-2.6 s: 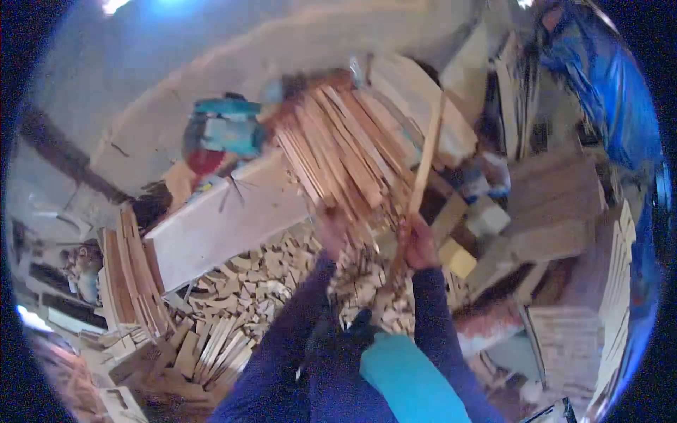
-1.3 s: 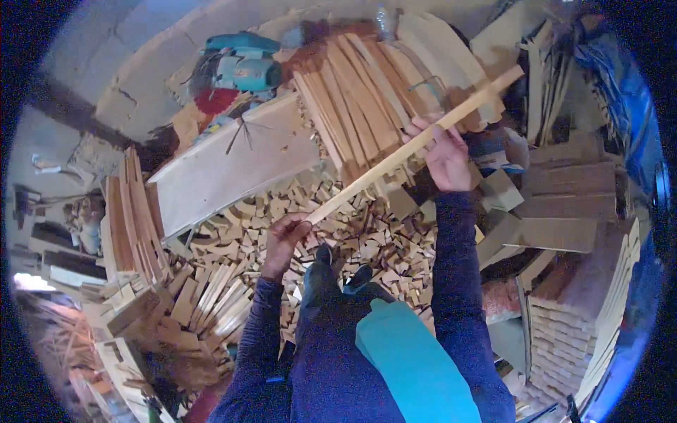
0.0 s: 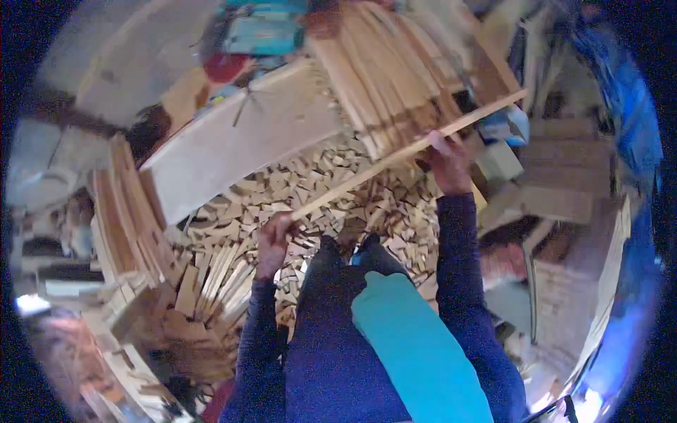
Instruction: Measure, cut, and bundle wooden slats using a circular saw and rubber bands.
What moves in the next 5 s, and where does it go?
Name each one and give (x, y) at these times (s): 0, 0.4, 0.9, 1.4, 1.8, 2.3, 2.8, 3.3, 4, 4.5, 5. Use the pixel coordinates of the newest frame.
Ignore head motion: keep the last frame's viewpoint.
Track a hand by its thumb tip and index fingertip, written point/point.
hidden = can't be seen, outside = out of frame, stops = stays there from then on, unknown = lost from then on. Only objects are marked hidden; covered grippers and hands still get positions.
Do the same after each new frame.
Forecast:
long thin wooden slat: (402, 154) (409, 233) (403, 241) (410, 235) (397, 214) (370, 167) (364, 151) (356, 157) (437, 70) (438, 84) (444, 81)
left hand: (286, 220)/(292, 217) (294, 232)/(291, 234) (298, 210)/(300, 211) (284, 219)/(287, 217) (266, 234)/(269, 236) (269, 257)/(275, 264) (302, 276)/(305, 276) (315, 287)/(315, 283) (356, 136)/(354, 140) (363, 124)/(356, 130) (363, 123)/(354, 129)
right hand: (437, 138)/(433, 131) (415, 237)/(415, 231) (408, 245)/(402, 243) (471, 248)/(464, 233) (483, 200)/(480, 198) (443, 99)/(431, 97) (410, 54)/(388, 51) (391, 56)/(378, 57) (443, 76)/(435, 77) (445, 93)/(436, 96) (451, 87)/(446, 92)

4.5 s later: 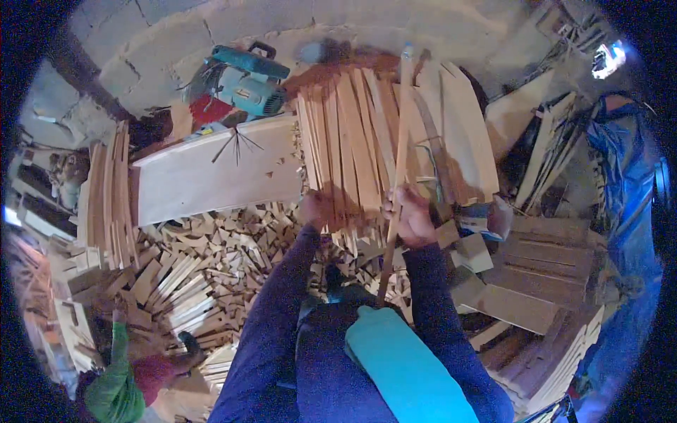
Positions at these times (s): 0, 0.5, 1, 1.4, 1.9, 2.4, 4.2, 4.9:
long thin wooden slat: (400, 180) (403, 179) (391, 158) (377, 152) (369, 149) (413, 134) (490, 227) (502, 354)
long thin wooden slat: hidden hidden (380, 132) (368, 134) (358, 129) (340, 126) hidden hidden
left hand: (329, 194)/(323, 197) (329, 192)/(319, 196) (359, 213)/(356, 211) (363, 216)/(359, 221) (365, 212)/(359, 219) (351, 190)/(343, 199) (326, 168)/(328, 161) (414, 338)/(424, 330)
right hand: (404, 191)/(393, 191) (409, 187)/(402, 191) (389, 164)/(386, 163) (376, 162)/(372, 164) (366, 161)/(366, 162) (416, 158)/(404, 160) (477, 238)/(487, 233) (511, 352)/(518, 353)

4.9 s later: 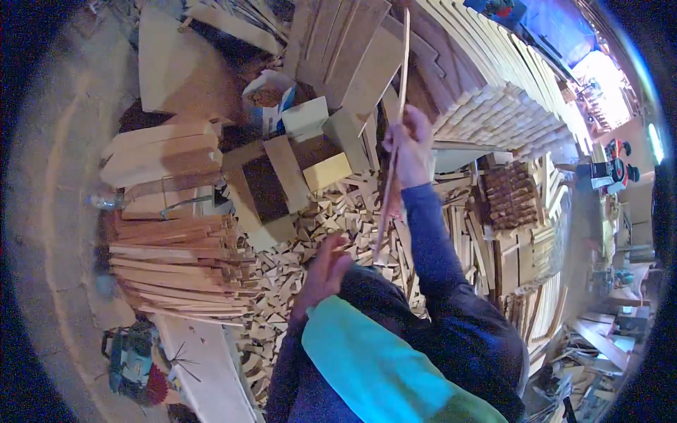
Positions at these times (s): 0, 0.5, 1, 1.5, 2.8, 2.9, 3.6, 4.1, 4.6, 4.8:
long thin wooden slat: (398, 132) (398, 118) hidden hidden hidden hidden hidden hidden hidden hidden
dark-framed eyeglasses: hidden hidden hidden (202, 395) outside outside outside outside outside outside
left hand: (342, 257)/(339, 239) (331, 220)/(322, 200) (223, 325)/(212, 321) (183, 413)/(176, 417) (303, 361)/(302, 357) (307, 363)/(305, 359) (308, 355)/(303, 354) (315, 369)/(313, 368) (313, 417)/(304, 415) (318, 419)/(305, 414)
right hand: (397, 120)/(404, 108) (396, 128)/(391, 128) (456, 94)/(447, 92) (153, 314)/(150, 317) outside outside outside outside (310, 401)/(303, 412) (292, 367)/(281, 365)

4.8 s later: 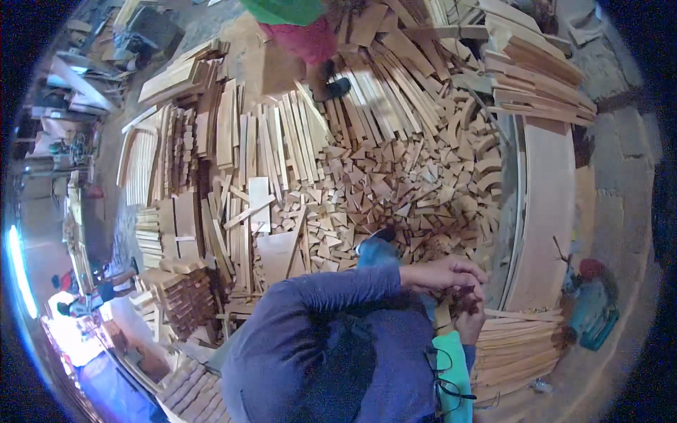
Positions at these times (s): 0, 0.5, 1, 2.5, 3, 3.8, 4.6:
green rubber band strip: hidden hidden hidden (492, 309) (520, 315) (505, 401) (518, 373)
left hand: (474, 283)/(484, 283) (451, 305)/(454, 300) (443, 283)/(446, 281) (478, 313)/(478, 309) (521, 317)/(519, 318) (538, 342)/(536, 340) (528, 369)/(529, 367)
right hand: (464, 298)/(473, 287) (440, 308)/(443, 299) (423, 313)/(429, 307) (506, 320)/(514, 311) (509, 327)/(518, 319) (505, 406)/(504, 402) (511, 382)/(515, 376)

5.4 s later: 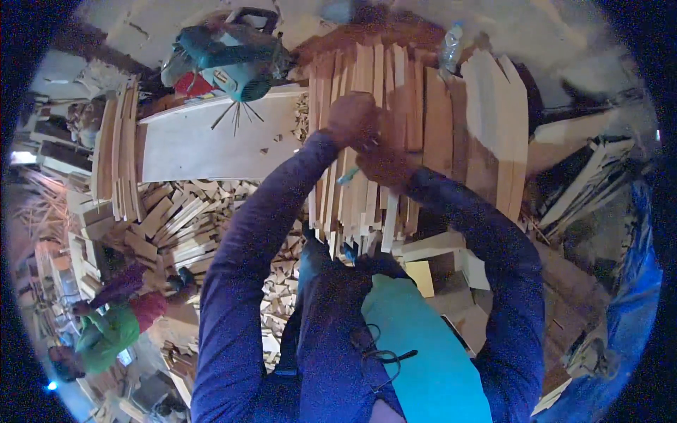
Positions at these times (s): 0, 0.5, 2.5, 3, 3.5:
green rubber band strip: (360, 161) (353, 147) (366, 129) (375, 120) (394, 104)
left hand: (377, 120)/(369, 114) (325, 119)/(321, 113) (279, 181)/(284, 172) (324, 269)/(330, 269) (341, 246)/(346, 241)
right hand: (361, 161)/(350, 142) (362, 155)/(355, 146) (409, 140)/(400, 128) (401, 119)/(394, 110) (413, 104)/(410, 95)

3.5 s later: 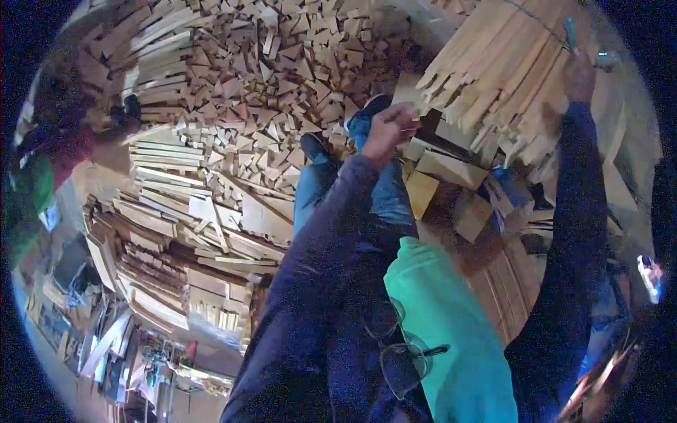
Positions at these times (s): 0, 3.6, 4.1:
green rubber band strip: (552, 34) hidden (538, 23)
left hand: (409, 111)/(413, 109) (458, 132)/(465, 140) (508, 145)/(512, 136)
right hand: (572, 52)/(572, 45) (568, 43)/(563, 44) (550, 43)/(546, 37)

